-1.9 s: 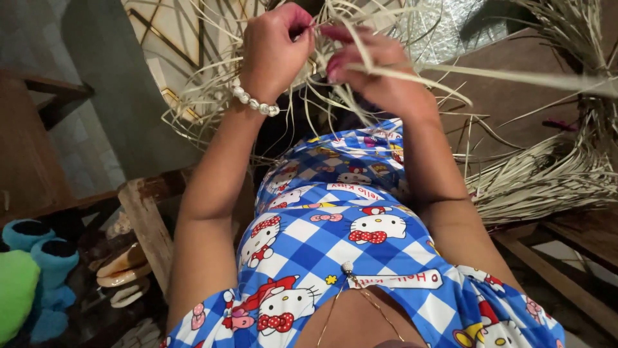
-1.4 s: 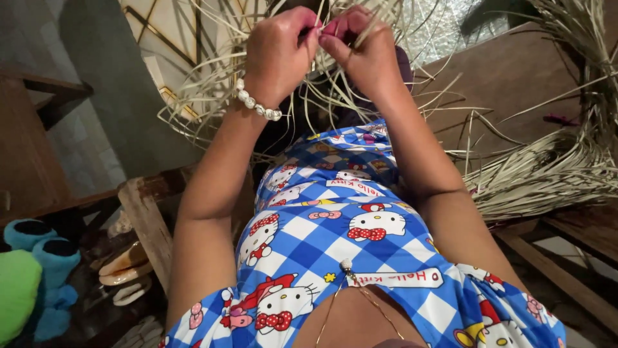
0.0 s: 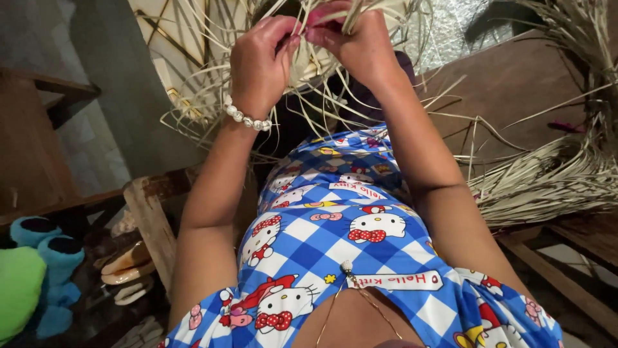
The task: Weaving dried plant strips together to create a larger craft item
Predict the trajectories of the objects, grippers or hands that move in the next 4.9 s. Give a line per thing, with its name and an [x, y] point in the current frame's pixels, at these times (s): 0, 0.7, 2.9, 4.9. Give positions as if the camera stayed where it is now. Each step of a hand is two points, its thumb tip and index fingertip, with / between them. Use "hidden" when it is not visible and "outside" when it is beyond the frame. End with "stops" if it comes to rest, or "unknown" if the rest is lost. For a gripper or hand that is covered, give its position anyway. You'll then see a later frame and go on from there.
partly woven straw craft with loose strips: [307, 43] [315, 57] [323, 53] [327, 47]
left hand: [297, 39]/[299, 27] [312, 46]/[315, 41] [319, 49]/[310, 49] [320, 52]/[313, 43]
right hand: [308, 33]/[310, 26] [319, 84]/[315, 80] [348, 15]/[342, 37] unknown

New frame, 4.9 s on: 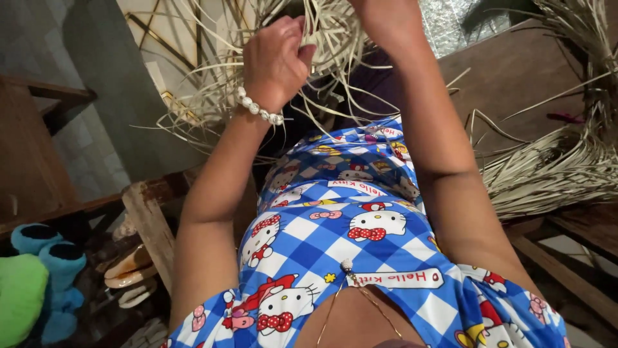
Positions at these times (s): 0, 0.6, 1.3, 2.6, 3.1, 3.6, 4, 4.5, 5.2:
partly woven straw craft with loose strips: [321, 43] [319, 49] [317, 52] [318, 43] [310, 45] [283, 50] [287, 43] [283, 44] [311, 40]
left hand: [314, 49]/[307, 39] [316, 32]/[309, 30] [307, 37]/[306, 30] [309, 13]/[310, 5] unknown

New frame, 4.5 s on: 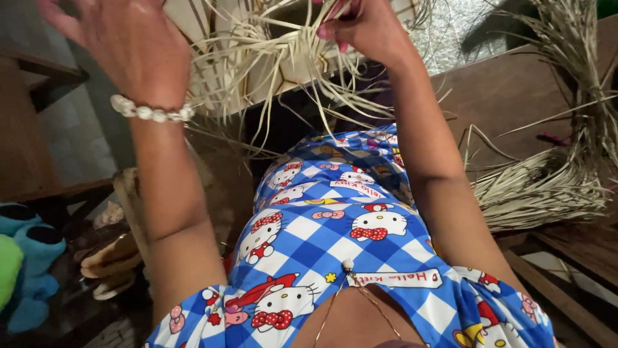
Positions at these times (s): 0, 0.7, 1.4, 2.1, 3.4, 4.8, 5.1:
partly woven straw craft with loose strips: [295, 43] [323, 43] [325, 39] [333, 43] [302, 54] [298, 45] [296, 31]
left hand: outside [323, 14]/[310, 18] [332, 27]/[319, 10] [317, 23]/[318, 24] [291, 55]/[289, 60] [277, 56]/[289, 53] [282, 51]/[290, 46]
right hand: [319, 31]/[319, 12] [377, 9]/[373, 8] [294, 120]/[288, 105] [357, 28]/[358, 29] [312, 42]/[303, 31] [299, 52]/[306, 45] [304, 46]/[307, 45]

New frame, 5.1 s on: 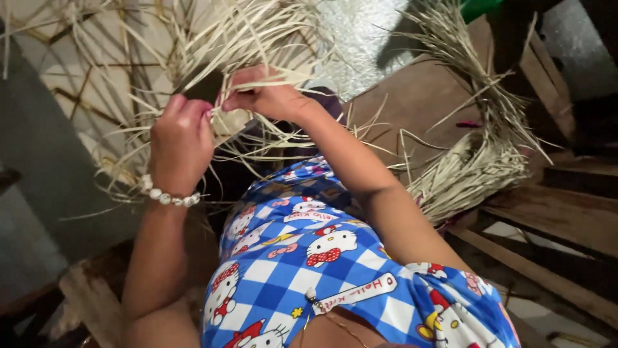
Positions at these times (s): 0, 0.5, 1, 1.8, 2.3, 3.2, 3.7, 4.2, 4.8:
left hand: [204, 116]/[210, 110] [205, 115]/[210, 106] [209, 112]/[202, 116] [211, 116]/[202, 111] [67, 102]/[55, 115] [177, 77]/[178, 87] [169, 104]/[174, 113] [129, 83]/[134, 94] [167, 76]/[168, 89]
right hand: [224, 107]/[226, 105] [225, 107]/[225, 101] [216, 108]/[219, 104] [213, 107]/[225, 107] [229, 87]/[228, 83] [221, 90]/[243, 75] [216, 92]/[218, 95] [221, 82]/[225, 89] [220, 88]/[225, 89]

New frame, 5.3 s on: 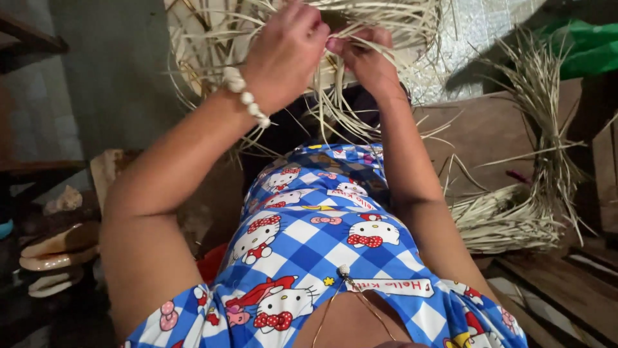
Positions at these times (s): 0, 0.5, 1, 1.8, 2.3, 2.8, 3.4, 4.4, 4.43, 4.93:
partly woven straw craft with loose strips: [323, 48] [329, 51] [327, 52] [315, 55] [318, 59] [316, 64] [323, 61] [324, 68] stops
left hand: [318, 42]/[315, 37] [314, 38]/[322, 33] [319, 42]/[317, 46] [306, 51]/[306, 53] [313, 52]/[310, 51] [309, 54]/[308, 54] [319, 54]/[317, 51] [319, 63]/[317, 61] [318, 63]/[317, 61] [324, 66]/[320, 65]
right hand: [328, 42]/[337, 58] [332, 51]/[339, 54] [324, 52]/[340, 61] [334, 28]/[341, 24] [333, 56]/[328, 71] [335, 59]/[323, 65] [334, 63]/[323, 72] [342, 62]/[339, 69] [337, 67]/[335, 71] [333, 77]/[333, 82]

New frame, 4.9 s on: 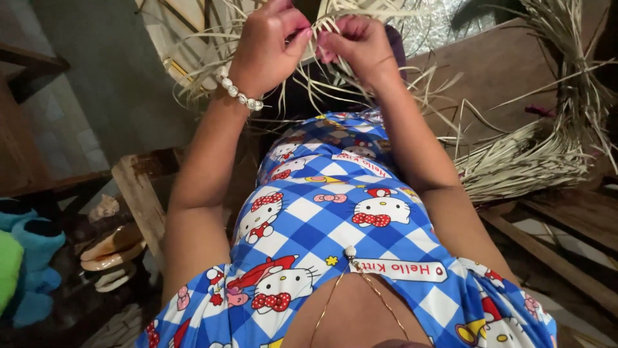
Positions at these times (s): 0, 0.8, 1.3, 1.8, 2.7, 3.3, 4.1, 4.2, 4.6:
partly woven straw craft with loose strips: [311, 37] [335, 16] outside outside [330, 9] [339, 17] [318, 6] [286, 2] [266, 19]
left hand: [309, 30]/[305, 29] [328, 22]/[330, 19] [329, 1]/outside outside [324, 17]/[325, 17] [326, 17]/[327, 22] [302, 11]/[300, 2] outside [259, 5]/[261, 1]
right hand: [320, 39]/[322, 46] [342, 3]/outside outside unknown

